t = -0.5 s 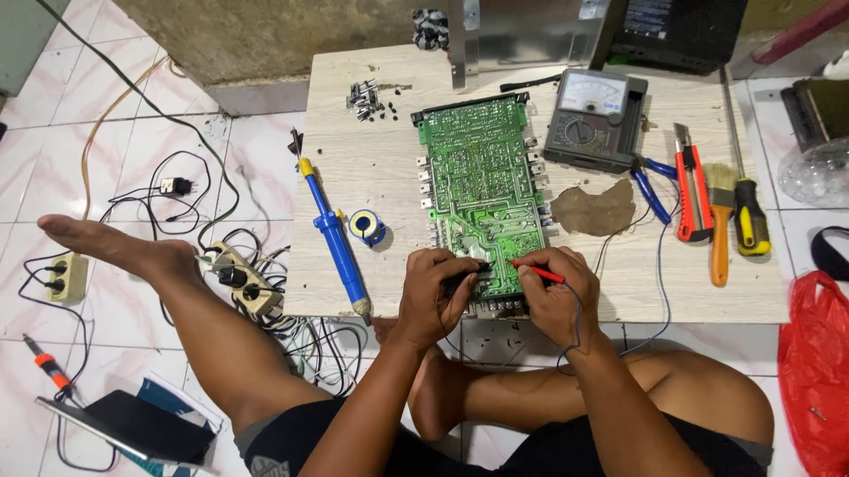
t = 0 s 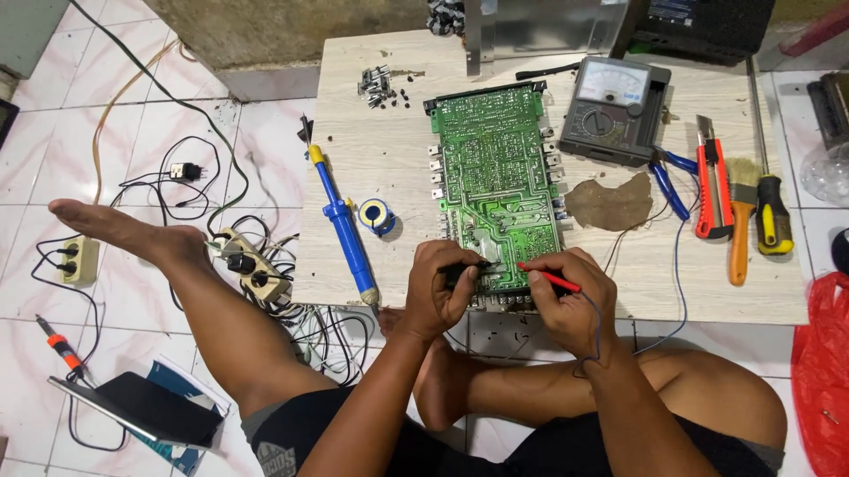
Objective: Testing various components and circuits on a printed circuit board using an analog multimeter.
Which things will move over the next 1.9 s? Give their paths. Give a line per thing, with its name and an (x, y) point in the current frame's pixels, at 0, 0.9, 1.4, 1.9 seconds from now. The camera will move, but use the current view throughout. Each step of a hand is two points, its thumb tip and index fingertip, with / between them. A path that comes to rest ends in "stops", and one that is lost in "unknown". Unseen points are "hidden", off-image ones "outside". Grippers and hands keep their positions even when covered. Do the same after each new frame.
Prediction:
red multimeter probe: (553, 278) (590, 260) (573, 266) (562, 269)
black multimeter probe: (466, 268) (467, 264) (474, 268) (435, 246)
left hand: (476, 267)/(475, 260) (477, 265)/(478, 257) (486, 271)/(488, 262) (440, 246)/(443, 238)
right hand: (534, 268)/(527, 264) (563, 252)/(562, 247) (550, 264)/(545, 261) (544, 264)/(535, 262)

